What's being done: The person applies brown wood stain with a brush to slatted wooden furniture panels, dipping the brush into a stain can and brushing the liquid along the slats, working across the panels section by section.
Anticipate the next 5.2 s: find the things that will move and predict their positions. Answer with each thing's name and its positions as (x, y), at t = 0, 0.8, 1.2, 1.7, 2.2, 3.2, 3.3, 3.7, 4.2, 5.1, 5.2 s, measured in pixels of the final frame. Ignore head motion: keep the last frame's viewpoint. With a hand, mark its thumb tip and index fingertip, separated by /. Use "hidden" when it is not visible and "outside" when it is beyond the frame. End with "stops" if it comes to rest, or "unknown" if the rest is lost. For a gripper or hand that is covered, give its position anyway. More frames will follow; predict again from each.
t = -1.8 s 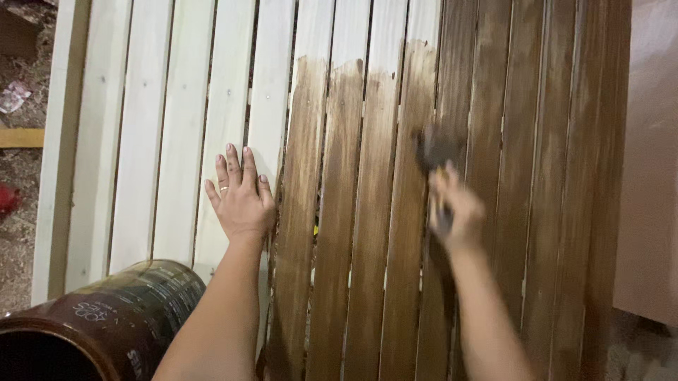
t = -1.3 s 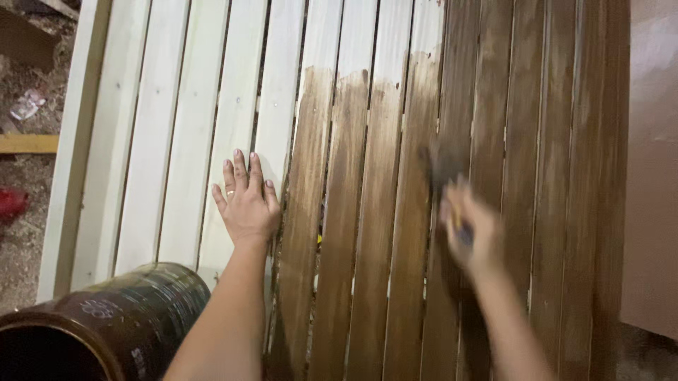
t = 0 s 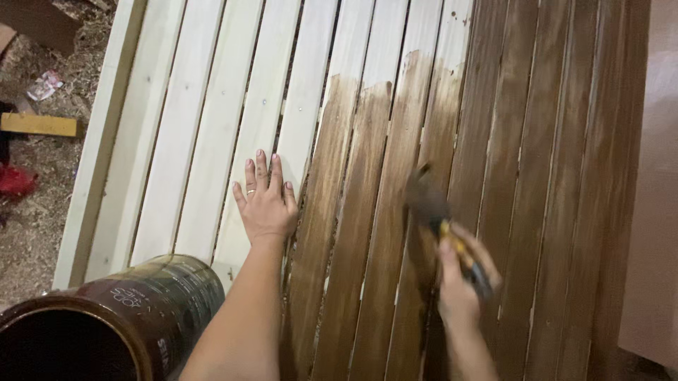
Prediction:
paintbrush with yellow and grey handle: (445, 230) (425, 108) (398, 269) (424, 77) (373, 211) (360, 253) (366, 172) (357, 97) (346, 87) (365, 15) (370, 37)
right hand: (440, 241)/(447, 230) (417, 107)/(428, 107) (395, 271)/(403, 267) (417, 74)/(445, 84) (370, 210)/(379, 211) (359, 245)/(360, 243) (362, 174)/(363, 171) (342, 102)/(357, 91) (341, 103)/(342, 94) (359, 25)/(367, 15) (361, 47)/(372, 34)

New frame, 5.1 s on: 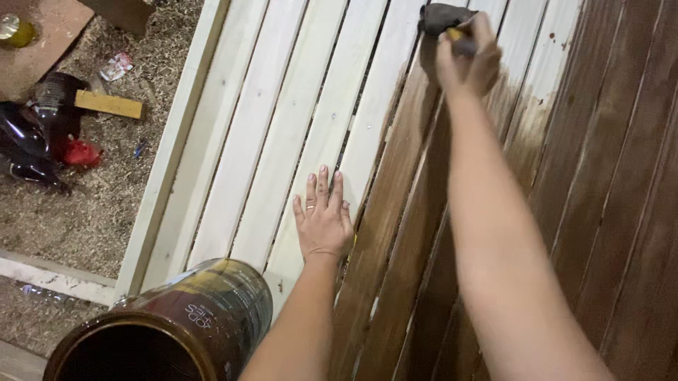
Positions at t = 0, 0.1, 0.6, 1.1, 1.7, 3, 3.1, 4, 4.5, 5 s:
paintbrush with yellow and grey handle: (450, 30) (452, 54) (436, 182) (449, 101) (366, 354) outside outside (452, 369) outside (590, 358)
left hand: (343, 205)/(338, 173) (343, 204)/(337, 172) (342, 204)/(337, 172) (344, 201)/(338, 168) (339, 201)/(324, 171) (272, 371)/(264, 339) outside/(262, 351) outside/(325, 380) outside outside
right hand: (441, 40)/(452, 30) (441, 64)/(456, 52) (437, 183)/(442, 167) (439, 101)/(449, 97) (362, 366)/(379, 346) outside outside (439, 375)/(451, 364) outside (584, 357)/(596, 347)

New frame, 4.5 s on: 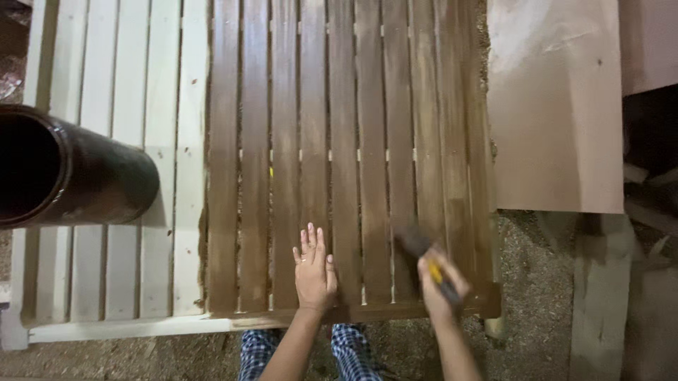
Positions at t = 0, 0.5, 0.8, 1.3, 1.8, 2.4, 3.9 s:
paintbrush with yellow and grey handle: (428, 262) (428, 155) (429, 73) (456, 245) (455, 277) (243, 202) (216, 142)
open can of wood stain: (69, 169) (69, 169) (69, 169) (69, 169) (69, 169) (69, 169) (109, 158)
left hand: (328, 257)/(318, 229) (347, 248)/(337, 222) (357, 225)/(346, 199) (384, 222)/(375, 195) (330, 237)/(321, 206) (144, 216)/(106, 172) (81, 180)/(72, 176)
right hand: (422, 268)/(429, 258) (422, 155)/(430, 147) (423, 77)/(432, 65) (450, 243)/(456, 231) (451, 272)/(459, 262) (237, 202)/(254, 191) (232, 149)/(237, 149)

